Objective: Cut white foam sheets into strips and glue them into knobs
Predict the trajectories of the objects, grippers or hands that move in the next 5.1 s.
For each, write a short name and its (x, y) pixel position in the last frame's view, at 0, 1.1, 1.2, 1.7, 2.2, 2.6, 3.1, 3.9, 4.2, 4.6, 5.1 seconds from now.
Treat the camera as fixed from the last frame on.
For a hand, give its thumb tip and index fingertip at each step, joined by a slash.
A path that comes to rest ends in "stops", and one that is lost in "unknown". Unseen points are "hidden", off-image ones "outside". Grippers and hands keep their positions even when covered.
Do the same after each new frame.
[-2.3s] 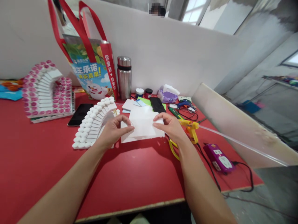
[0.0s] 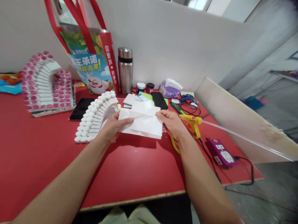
white foam sheet: (142, 123) (139, 122) (139, 122) (140, 119) (144, 118) (146, 120) (145, 123) (144, 126) (142, 122) (138, 128) (139, 125)
left hand: (135, 120)/(132, 115) (138, 122)/(135, 116) (139, 122)/(136, 115) (137, 118)/(135, 112) (136, 119)/(136, 119) (133, 122)/(133, 122) (143, 127)/(131, 125) (145, 130)/(139, 133) (143, 126)/(143, 115) (145, 126)/(147, 120) (143, 121)/(144, 126)
right hand: (154, 115)/(156, 118) (146, 118)/(151, 107) (143, 123)/(153, 106) (149, 120)/(148, 115) (154, 120)/(153, 117) (161, 115)/(161, 117) (157, 115)/(159, 117) (160, 114)/(162, 112) (167, 112)/(166, 117) (142, 119)/(144, 130) (139, 121)/(143, 132)

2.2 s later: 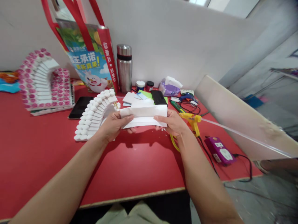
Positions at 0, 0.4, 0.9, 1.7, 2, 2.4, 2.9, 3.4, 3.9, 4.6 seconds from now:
white foam sheet: (144, 116) (145, 118) (144, 121) (144, 124) (141, 121) (137, 126) (139, 123) (139, 124) (142, 119) (144, 120)
scissors with yellow and red handles: (174, 139) (174, 139) (174, 139) (174, 139) (174, 139) (174, 139) (174, 139) (174, 139) (175, 134) (195, 143)
left hand: (135, 117)/(135, 118) (132, 120)/(132, 120) (142, 125)/(131, 123) (144, 128)/(139, 131) (143, 124)/(142, 114) (145, 124)/(147, 118) (142, 119)/(143, 124) (143, 120)/(142, 126) (144, 125)/(144, 112) (143, 125)/(144, 108)
right hand: (153, 118)/(153, 115) (161, 113)/(161, 115) (157, 113)/(158, 115) (160, 112)/(161, 110) (167, 110)/(165, 115) (142, 117)/(144, 128) (139, 119)/(142, 130) (139, 119)/(142, 130) (181, 140)/(178, 134) (186, 146)/(184, 138)

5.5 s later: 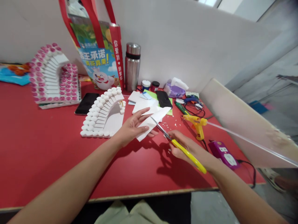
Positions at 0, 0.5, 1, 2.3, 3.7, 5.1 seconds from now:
white foam sheet: (150, 123) (151, 124) (150, 126) (146, 135) stops
scissors with yellow and red handles: (178, 144) (177, 144) (176, 143) (187, 140) stops
left hand: (152, 128)/(151, 107) (152, 128)/(150, 108) (152, 128)/(151, 109) (143, 121)/(144, 112) (145, 106)/(148, 105) unknown
right hand: (169, 149)/(166, 141) (167, 149)/(166, 141) (165, 147)/(167, 142) (185, 139)/(188, 138) (177, 141)/(174, 142) (171, 102)/(166, 103)

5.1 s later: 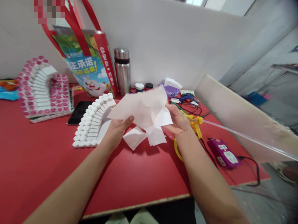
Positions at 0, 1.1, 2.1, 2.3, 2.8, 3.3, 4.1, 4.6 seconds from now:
white foam sheet: (142, 109) (139, 113) (142, 123) (141, 124) (139, 122) (139, 122) (139, 123) (139, 118)
right hand: (161, 104)/(157, 106) (152, 112)/(151, 107) (156, 111)/(151, 111) (153, 115)/(151, 116) (147, 122)/(147, 106) (143, 125)/(143, 115) (140, 124)/(148, 120) (149, 122)/(148, 117)

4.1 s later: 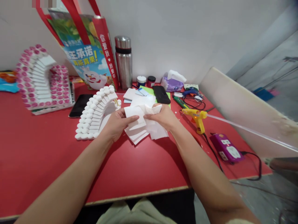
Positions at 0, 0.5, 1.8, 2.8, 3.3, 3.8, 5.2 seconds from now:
white foam sheet: (141, 116) (142, 111) (145, 115) (143, 123) (144, 122) (144, 118) (142, 113)
scissors with yellow and red handles: (189, 131) (189, 131) (189, 131) (189, 131) (189, 131) (181, 134) (183, 140)
left hand: (140, 116)/(137, 112) (136, 114)/(134, 108) (142, 124)/(139, 114) (145, 124)/(142, 126) (146, 130)/(142, 132) (144, 127)/(141, 129) (144, 127)/(141, 126)
right hand: (142, 117)/(150, 113) (152, 115)/(150, 111) (153, 109)/(156, 103) (148, 113)/(154, 111) (157, 105)/(160, 107) (181, 137)/(183, 130) unknown

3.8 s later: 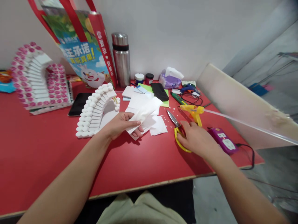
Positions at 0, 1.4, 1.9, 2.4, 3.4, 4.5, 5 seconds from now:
white foam sheet: (143, 114) (142, 110) (145, 111) (144, 113) (142, 111) (148, 120) (143, 129)
scissors with yellow and red handles: (179, 129) (182, 134) (182, 134) (182, 134) (187, 144) (171, 137) (175, 140)
left hand: (144, 123)/(141, 125) (144, 123)/(140, 122) (144, 123)/(141, 122) (144, 123)/(142, 122) (143, 121)/(143, 123) (150, 128)/(150, 128) (150, 132)/(150, 130)

